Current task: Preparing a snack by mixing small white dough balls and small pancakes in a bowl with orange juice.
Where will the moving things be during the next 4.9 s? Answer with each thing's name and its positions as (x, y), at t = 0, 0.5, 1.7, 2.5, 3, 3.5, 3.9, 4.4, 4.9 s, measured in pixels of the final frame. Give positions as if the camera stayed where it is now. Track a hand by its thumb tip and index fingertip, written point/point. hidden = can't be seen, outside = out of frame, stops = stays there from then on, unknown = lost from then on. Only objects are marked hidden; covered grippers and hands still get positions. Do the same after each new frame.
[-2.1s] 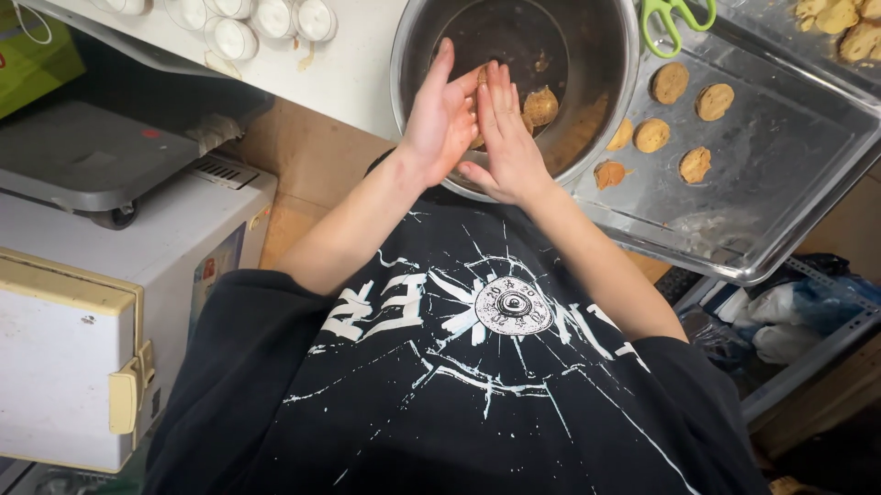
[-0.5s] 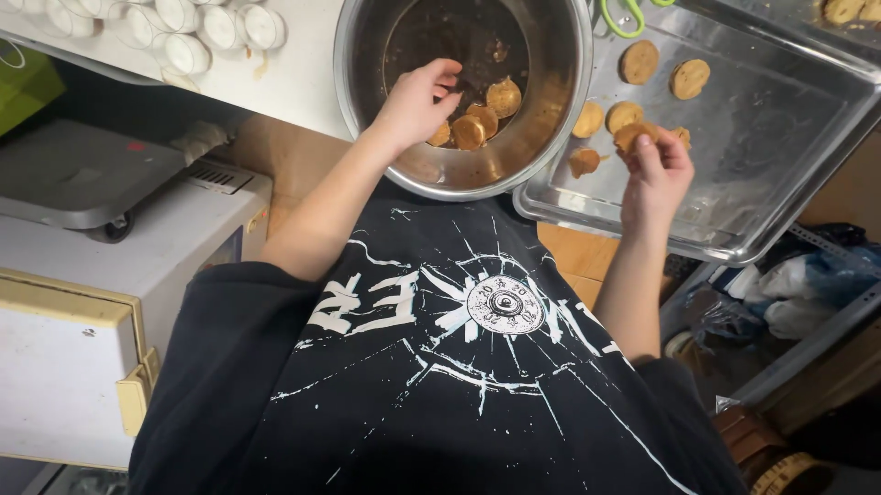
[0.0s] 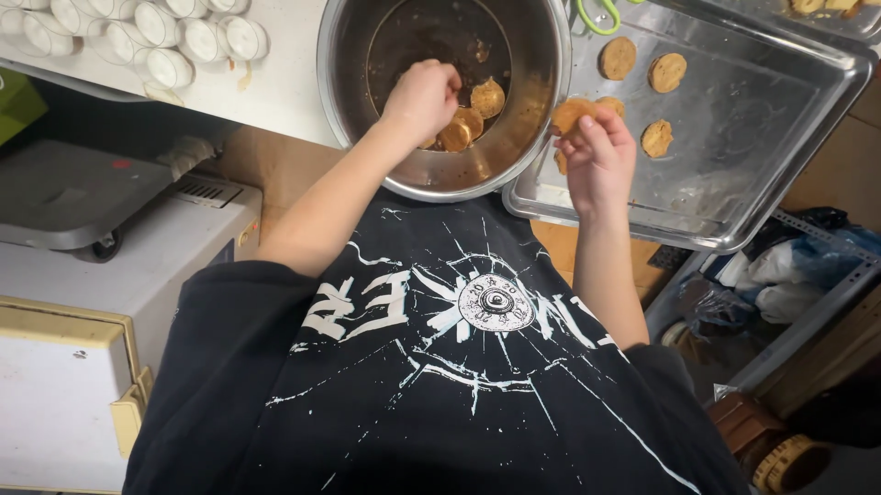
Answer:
small browned pancake: (573, 115) (564, 117) (509, 87) (496, 94) (488, 97) (499, 120) (545, 131) (585, 183) (593, 163)
small golden pancake: (427, 140) (427, 140) (427, 140) (427, 140) (427, 140) (427, 140) (427, 140) (414, 109) (407, 111)
left hand: (444, 101)/(451, 91) (450, 99)/(461, 75) (498, 84)/(511, 74) (445, 49)/(503, 66) (446, 54)/(494, 70) (490, 82)/(488, 63) (487, 90)/(502, 82) (412, 121)/(404, 83) (403, 130)/(403, 107)
right hand: (587, 120)/(590, 110) (573, 120)/(573, 108) (513, 96)/(523, 88) (446, 156)/(478, 68) (479, 129)/(507, 59) (503, 127)/(505, 109) (553, 137)/(562, 113) (591, 180)/(592, 166) (623, 169)/(638, 142)

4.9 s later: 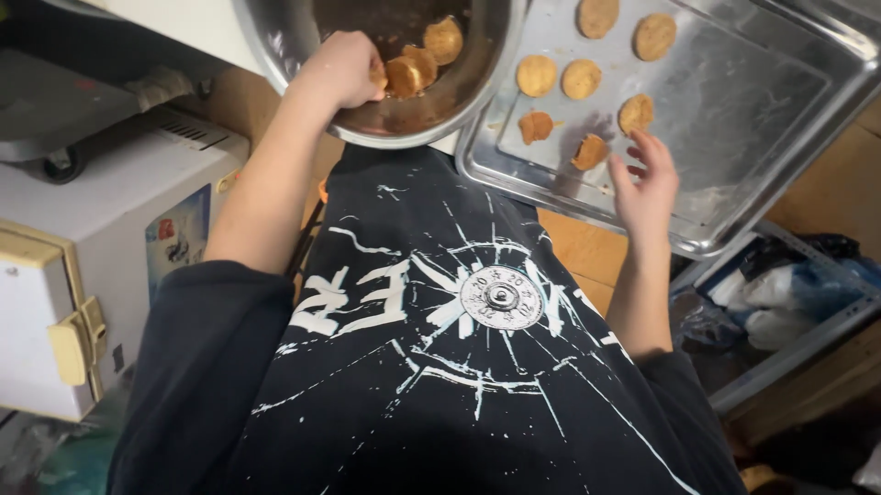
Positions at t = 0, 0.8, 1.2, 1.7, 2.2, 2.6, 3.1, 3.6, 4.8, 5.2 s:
small golden pancake: (376, 76) hidden hidden (324, 28) (324, 28) (324, 28) (321, 6) (364, 72) (545, 105) (545, 105)
left hand: (377, 96)/(378, 69) outside outside outside outside outside outside (339, 17)/outside (380, 63)/(359, 24) (363, 52)/(361, 20)
right hand: (610, 159)/(628, 131) (339, 127)/(337, 16) (329, 125)/(337, 13) (338, 88)/outside (332, 97)/(340, 3) (342, 94)/outside (363, 59)/outside (396, 86)/(403, 65) (579, 99)/(593, 80) (552, 93)/(562, 73)

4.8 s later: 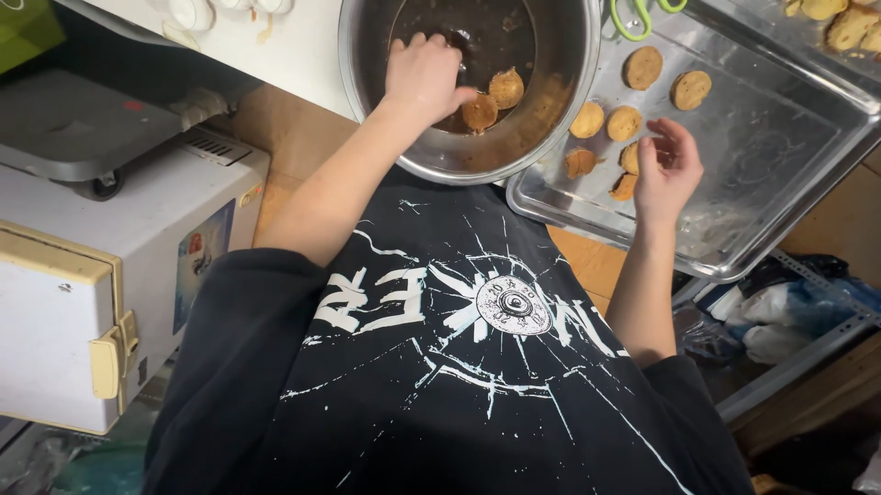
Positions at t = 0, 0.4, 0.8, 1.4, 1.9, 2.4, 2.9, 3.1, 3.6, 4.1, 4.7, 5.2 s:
small round golden pancake: hidden hidden (469, 90) (446, 66) hidden hidden hidden hidden hidden hidden (455, 76) (472, 117)
left hand: (459, 97)/(445, 62) (439, 85)/(441, 57) (484, 67)/(483, 65) (429, 29)/(485, 53) (448, 41)/(470, 34) (425, 27)/(477, 45) (417, 30)/(471, 45) (416, 31)/(472, 48) (415, 25)/(470, 46) (432, 17)/(479, 39) (430, 39)/(464, 37) (464, 71)/(465, 55)
right hand: (646, 139)/(660, 123) (626, 134)/(637, 117) (538, 121)/(543, 98) (433, 159)/(457, 71) (431, 158)/(458, 61) (423, 151)/(454, 61) (419, 155)/(438, 67) (421, 155)/(444, 61) (415, 158)/(440, 61) (425, 164)/(453, 55) (449, 138)/(466, 53) (479, 124)/(484, 108)

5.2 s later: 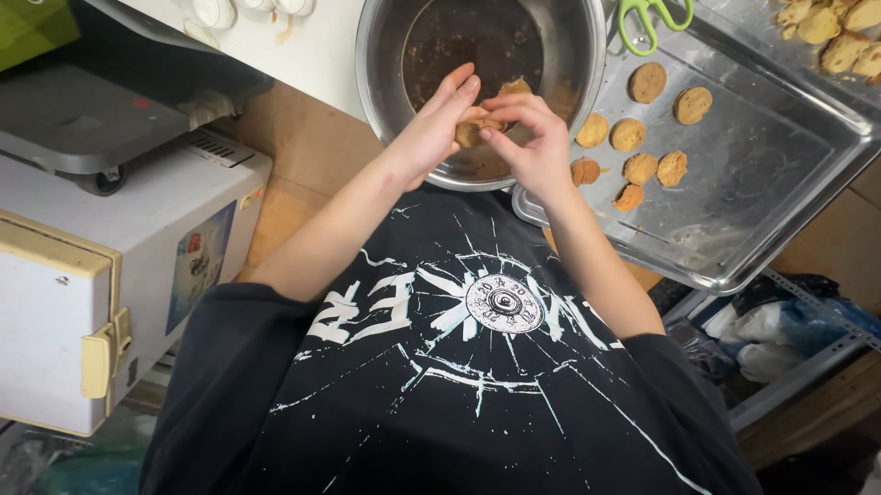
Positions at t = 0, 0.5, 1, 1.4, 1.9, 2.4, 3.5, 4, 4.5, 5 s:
small round golden pancake: (476, 131) (660, 144) (743, 144) stops
small round brown pancake: (481, 120) (481, 120) (484, 114) (474, 94) hidden hidden hidden hidden hidden (467, 97)
left hand: (469, 84)/(470, 67) (465, 98)/(455, 71) (478, 128)/(473, 104) (474, 98)/(482, 64) (421, 52)/(466, 59) (411, 34)/(475, 63) (428, 51)/(475, 69) (415, 33)/(476, 63) (410, 25)/(486, 54) (436, 43)/(471, 52)
right hand: (483, 135)/(488, 120) (669, 146)/(676, 140) (774, 165)/(820, 158) (531, 128)/(558, 79) (421, 154)/(441, 72) (418, 155)/(443, 68) (427, 151)/(445, 80) (430, 153)/(447, 72) (467, 155)/(461, 66) (512, 97)/(504, 49)

